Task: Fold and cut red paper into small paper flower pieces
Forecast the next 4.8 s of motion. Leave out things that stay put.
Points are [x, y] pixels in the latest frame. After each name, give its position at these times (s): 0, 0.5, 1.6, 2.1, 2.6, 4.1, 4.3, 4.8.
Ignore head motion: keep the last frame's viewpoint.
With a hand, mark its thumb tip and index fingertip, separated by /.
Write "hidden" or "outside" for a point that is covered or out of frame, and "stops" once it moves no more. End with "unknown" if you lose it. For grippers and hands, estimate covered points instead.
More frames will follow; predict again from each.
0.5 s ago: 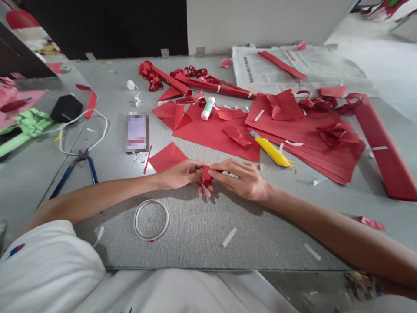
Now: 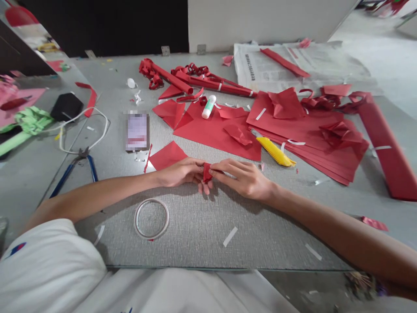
small folded red paper piece: [207, 172] [209, 174] [211, 171] [211, 171] [213, 169] [213, 165] [213, 166] [210, 173]
left hand: [213, 170]/[211, 180] [218, 181]/[209, 184] [216, 169]/[216, 176] [215, 169]/[217, 175] [215, 173]/[220, 174] [170, 121]/[158, 100] [194, 140]/[191, 123] [213, 171]/[213, 170]
right hand: [219, 175]/[205, 177] [210, 169]/[213, 178] [214, 170]/[207, 169] [217, 166]/[210, 168] [219, 165]/[210, 166] [218, 162]/[211, 164] [217, 163]/[214, 161] [210, 165]/[210, 168]

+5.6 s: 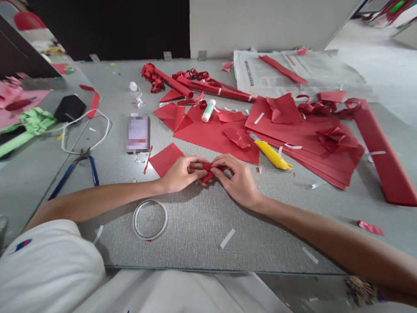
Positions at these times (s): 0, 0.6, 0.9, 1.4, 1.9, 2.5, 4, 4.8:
left hand: [212, 173]/[212, 166] [211, 174]/[212, 168] [212, 173]/[211, 169] [210, 170]/[207, 171] [213, 170]/[205, 171] [213, 168]/[209, 172] [212, 170]/[205, 176] [214, 171]/[207, 173]
right hand: [210, 166]/[210, 171] [211, 164]/[213, 170] [212, 164]/[215, 170] [216, 164]/[209, 169] [208, 178]/[200, 182] [212, 167]/[210, 175] [212, 168]/[207, 173] [205, 169]/[208, 172]

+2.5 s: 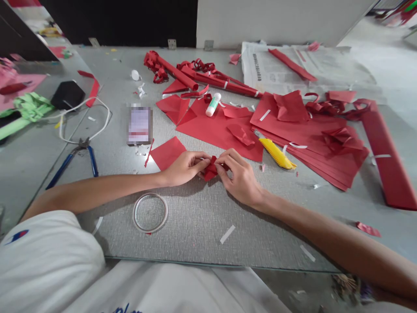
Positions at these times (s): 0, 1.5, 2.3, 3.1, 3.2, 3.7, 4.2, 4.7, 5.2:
right hand: [216, 163]/[213, 171] [215, 163]/[210, 169] [209, 165]/[211, 168] [213, 165]/[212, 170] [212, 164]/[213, 171] [212, 163]/[213, 172] [209, 164]/[207, 165] [211, 163]/[211, 169] [211, 162]/[211, 170]

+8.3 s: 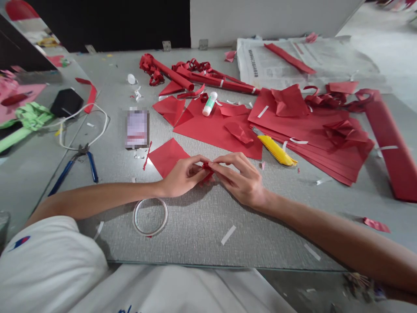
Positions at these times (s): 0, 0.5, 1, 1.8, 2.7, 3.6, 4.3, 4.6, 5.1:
small folded red paper piece: [207, 170] [209, 172] [209, 171] [207, 171] [208, 174] [211, 161] [213, 162] [213, 160] [208, 162]
left hand: [216, 172]/[212, 170] [216, 172]/[215, 170] [216, 173]/[215, 169] [210, 165]/[214, 166] [210, 172]/[208, 161] [207, 163]/[202, 152] [205, 162]/[201, 160] [207, 166]/[202, 145] [210, 164]/[207, 153]
right hand: [215, 169]/[203, 166] [217, 173]/[205, 174] [218, 168]/[209, 168] [216, 176]/[203, 178] [210, 167]/[209, 179] [210, 165]/[210, 164] [212, 163]/[219, 167] [218, 163]/[218, 167] [207, 175]/[209, 165]

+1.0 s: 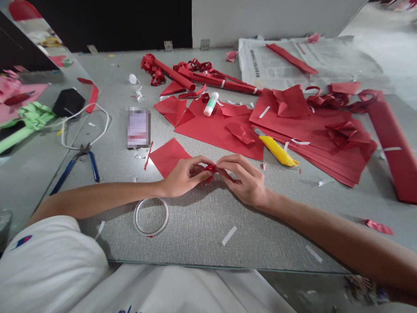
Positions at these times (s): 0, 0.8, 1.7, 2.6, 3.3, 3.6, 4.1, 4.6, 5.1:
small folded red paper piece: [210, 171] [208, 172] [209, 174] [212, 161] [215, 163] [214, 160] [210, 162] [207, 157] [219, 160]
left hand: [217, 174]/[216, 169] [211, 165]/[215, 166] [211, 173]/[210, 161] [209, 164]/[204, 153] [206, 163]/[202, 161] [208, 166]/[203, 145] [211, 165]/[208, 153] [208, 164]/[198, 151] [204, 166]/[200, 151]
right hand: [219, 168]/[210, 168] [217, 177]/[204, 178] [211, 167]/[210, 179] [212, 166]/[211, 165] [213, 163]/[220, 167] [219, 163]/[219, 168] [209, 176]/[210, 165] [218, 163]/[213, 162] [219, 162]/[217, 155]

